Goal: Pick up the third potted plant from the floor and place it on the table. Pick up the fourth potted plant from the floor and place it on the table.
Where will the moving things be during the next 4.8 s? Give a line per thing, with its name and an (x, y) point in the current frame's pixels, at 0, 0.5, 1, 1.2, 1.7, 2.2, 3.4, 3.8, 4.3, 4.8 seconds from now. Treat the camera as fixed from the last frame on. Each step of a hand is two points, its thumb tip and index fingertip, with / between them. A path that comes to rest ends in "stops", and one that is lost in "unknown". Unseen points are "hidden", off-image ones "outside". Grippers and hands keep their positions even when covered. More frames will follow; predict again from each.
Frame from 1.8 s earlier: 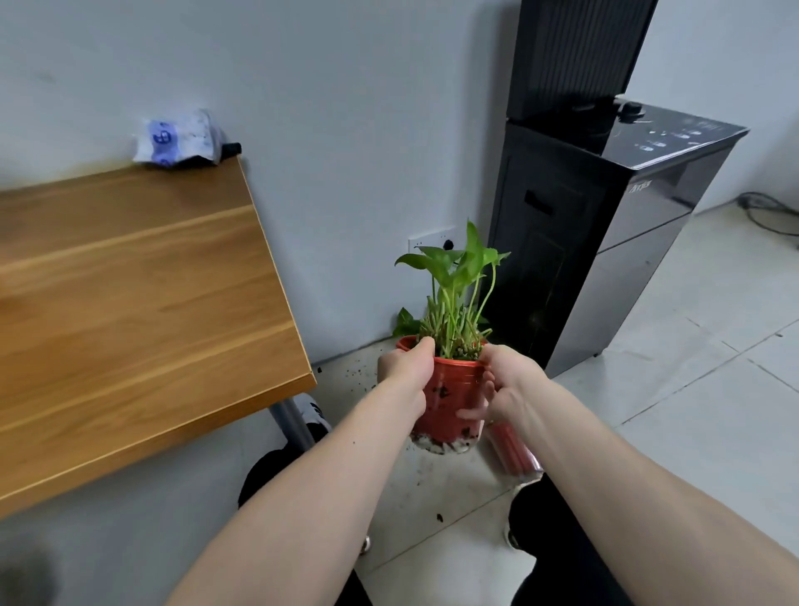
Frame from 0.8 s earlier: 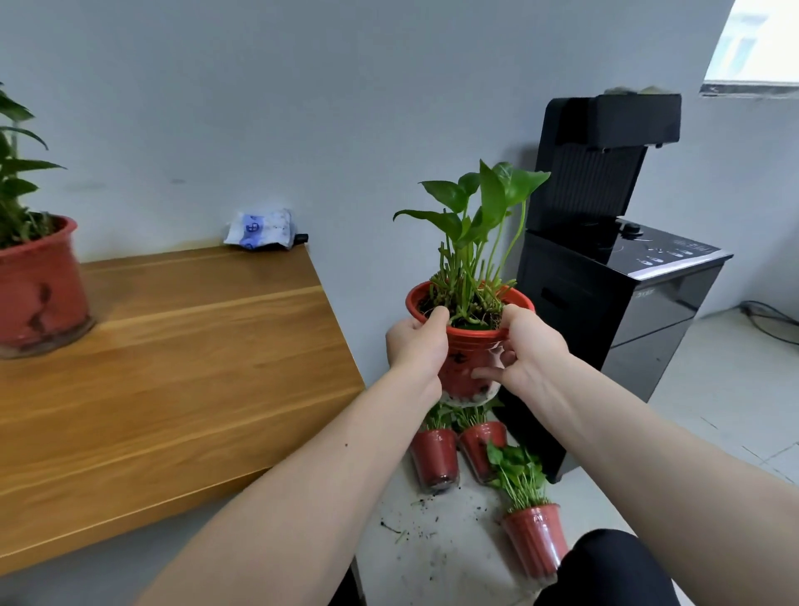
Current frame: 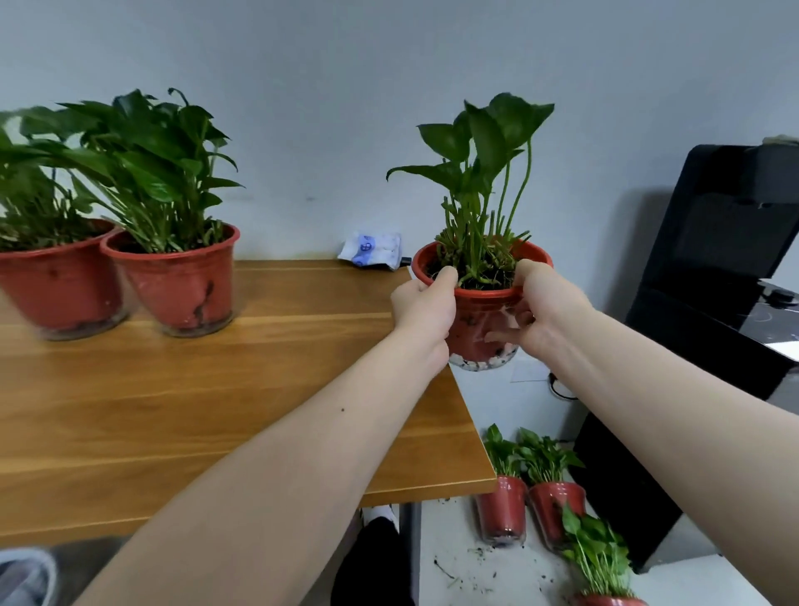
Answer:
sparse tall-stemmed plant in red pot: (481, 275) (384, 247) (335, 243) (327, 251) (310, 254) (308, 250) (300, 260) (300, 260) (300, 260) hidden
left hand: (449, 277)/(436, 289) (346, 250)/(334, 258) (292, 248)/(274, 261) (286, 253)/(266, 267) (270, 254)/(252, 271) (270, 249)/(260, 259) (432, 286)/(438, 299) (504, 312)/(528, 340) (583, 346)/(600, 373) (605, 396)/(615, 408)
right hand: (511, 289)/(512, 285) (403, 257)/(398, 253) (348, 257)/(344, 252) (338, 263)/(335, 257) (325, 266)/(323, 257) (325, 262)/(322, 256) (445, 269)/(428, 284) (550, 312)/(513, 327) (639, 376)/(590, 393) (629, 443)/(621, 438)

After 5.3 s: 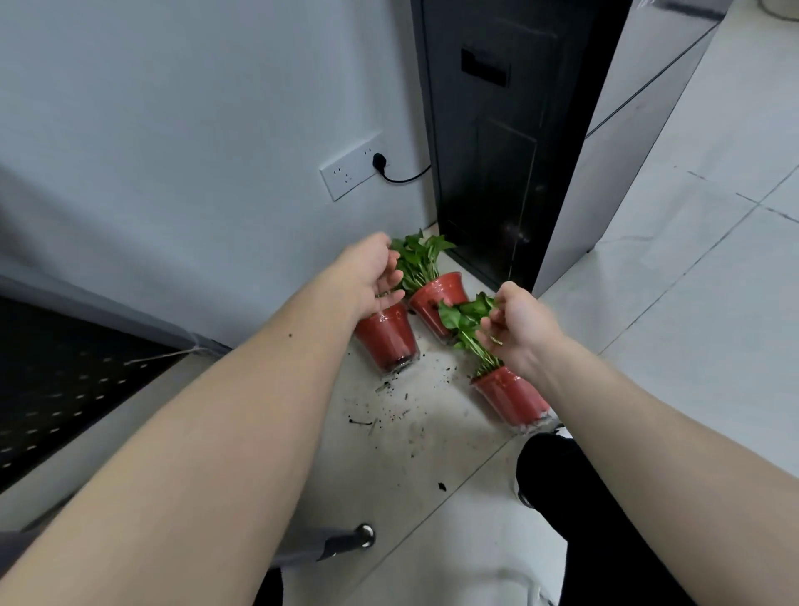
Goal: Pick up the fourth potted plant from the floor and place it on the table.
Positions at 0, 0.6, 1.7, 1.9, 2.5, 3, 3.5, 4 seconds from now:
broad-leaved plant in red pot: (383, 325) (383, 325) (383, 314) (383, 316) (386, 344) (405, 386) (405, 363) (362, 364)
left hand: (386, 248)/(399, 254) (375, 311)/(375, 313) (365, 310)/(371, 321) (366, 310)/(371, 323) (378, 360)/(374, 369) (394, 395)/(391, 404) (392, 380)/(393, 393) (326, 390)/(333, 418)
right hand: (494, 302)/(497, 305) (459, 324)/(461, 316) (412, 329)/(405, 326) (408, 327)/(401, 326) (405, 344)/(404, 352) (417, 393)/(415, 395) (423, 372)/(423, 380) (401, 389)/(391, 388)

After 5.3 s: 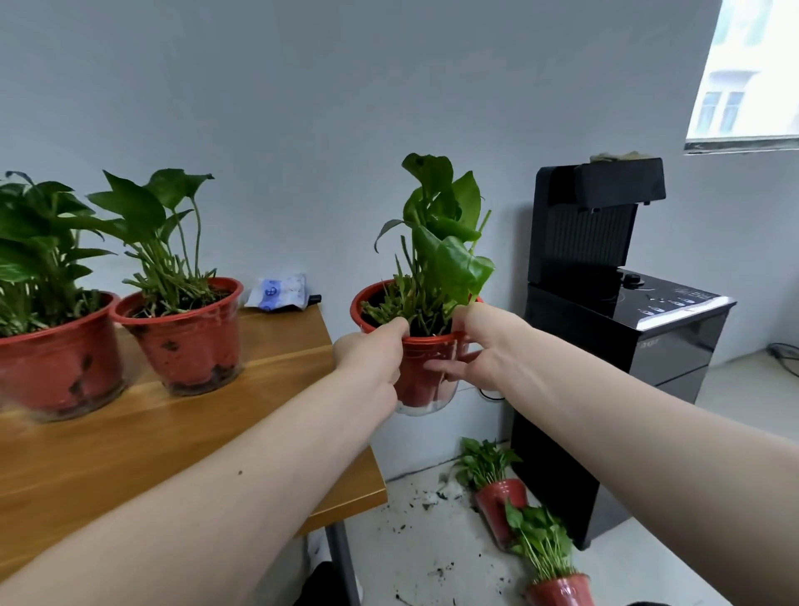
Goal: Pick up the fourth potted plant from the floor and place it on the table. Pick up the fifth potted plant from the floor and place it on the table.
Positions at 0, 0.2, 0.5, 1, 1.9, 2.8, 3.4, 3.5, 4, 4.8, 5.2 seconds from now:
broad-leaved plant in red pot: (417, 312) (378, 309) (302, 319) (129, 353) outside outside outside outside outside hidden hidden
left hand: (401, 336)/(389, 334) (365, 333)/(356, 330) (287, 345)/(277, 342) (99, 388)/(89, 382) outside outside (22, 384)/(9, 396) (56, 371)/(44, 385) (253, 340)/(262, 343) (412, 332)/(420, 335) (462, 340)/(471, 346)
right hand: (448, 335)/(445, 329) (411, 327)/(403, 322) (341, 335)/(333, 329) (167, 368)/(150, 355) outside outside (38, 356)/(25, 362) (76, 347)/(61, 353) (242, 309)/(242, 321) (427, 312)/(410, 320) (475, 325)/(458, 331)

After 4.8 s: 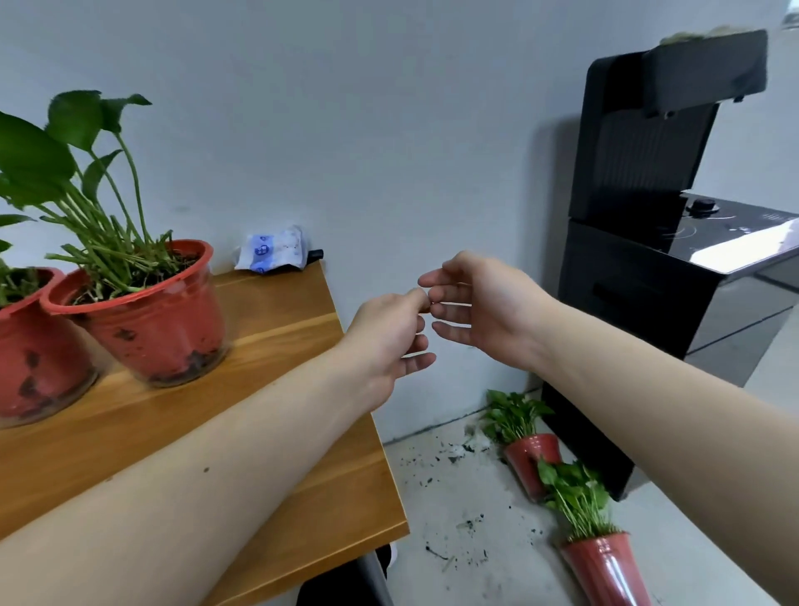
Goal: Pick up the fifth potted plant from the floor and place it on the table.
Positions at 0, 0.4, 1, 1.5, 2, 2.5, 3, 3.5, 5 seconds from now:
plant with dense cut stems in red pot: (593, 537) (593, 537) (593, 537) (593, 537) (593, 537) (593, 537) (575, 472) (580, 474) (577, 461)
left hand: (427, 301)/(438, 305) (495, 306)/(507, 313) (561, 345)/(568, 355) (585, 401)/(591, 404) (561, 441)/(557, 441) (527, 464)/(538, 474) (505, 472)/(522, 484) (515, 483)/(530, 494) (483, 444)/(483, 448)
right hand: (447, 272)/(423, 285) (512, 286)/(490, 295) (567, 335)/(549, 335) (612, 390)/(596, 387) (607, 465)/(600, 461) (594, 510)/(594, 514) (599, 535)/(599, 537) (612, 541)/(610, 542) (587, 471)/(581, 460)

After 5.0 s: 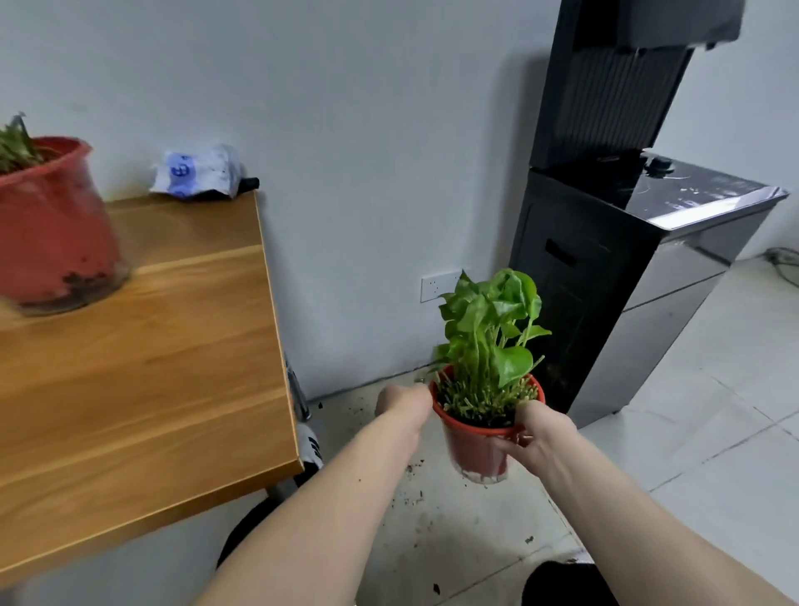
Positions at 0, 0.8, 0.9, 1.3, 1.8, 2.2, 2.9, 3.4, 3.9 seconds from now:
plant with dense cut stems in red pot: (487, 397) (404, 229) (376, 201) (224, 150) outside outside outside outside outside
left hand: (416, 390)/(417, 394) (332, 240)/(327, 239) (300, 213)/(295, 211) (132, 168)/(104, 169) outside outside outside outside outside
right hand: (514, 417)/(511, 408) (481, 278)/(479, 264) (462, 257)/(464, 243) (347, 221)/(353, 190) (113, 236)/(98, 210) outside outside outside outside

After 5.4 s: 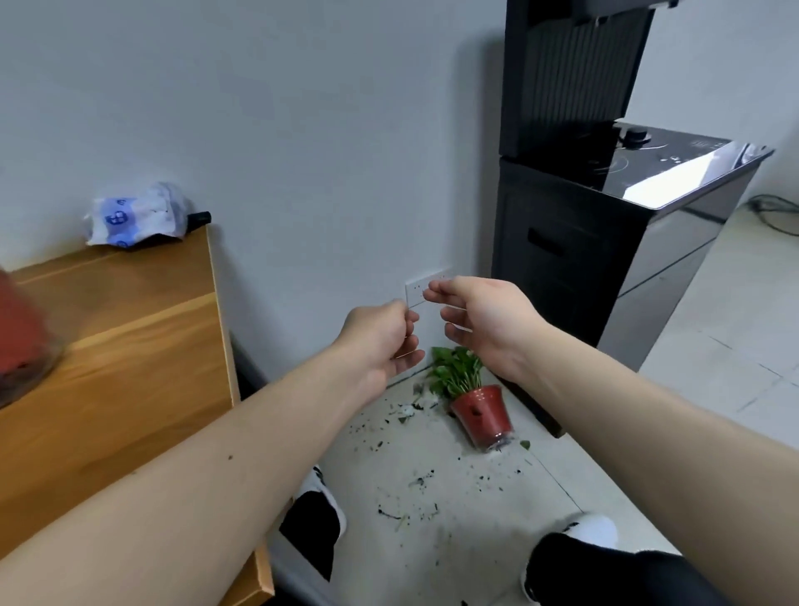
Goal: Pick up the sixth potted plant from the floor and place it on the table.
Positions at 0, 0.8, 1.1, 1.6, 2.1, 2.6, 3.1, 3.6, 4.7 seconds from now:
bushy plant in red pot: (473, 397) (473, 397) (473, 397) (473, 397) (477, 394) (480, 405) (477, 454) (460, 444) (441, 313)
left hand: (407, 319)/(418, 319) (462, 370)/(465, 372) (463, 376)/(467, 377) (465, 392)/(470, 394) (470, 388)/(477, 400) (474, 409)/(473, 416) (465, 454)/(464, 461) (440, 451)/(434, 456) (389, 359)/(393, 364)
right hand: (439, 289)/(431, 290) (512, 370)/(509, 372) (515, 395)/(506, 390) (510, 395)/(499, 391) (502, 393)/(489, 392) (507, 399)/(501, 407) (505, 464)/(501, 463) (490, 474)/(486, 472) (495, 354)/(488, 352)

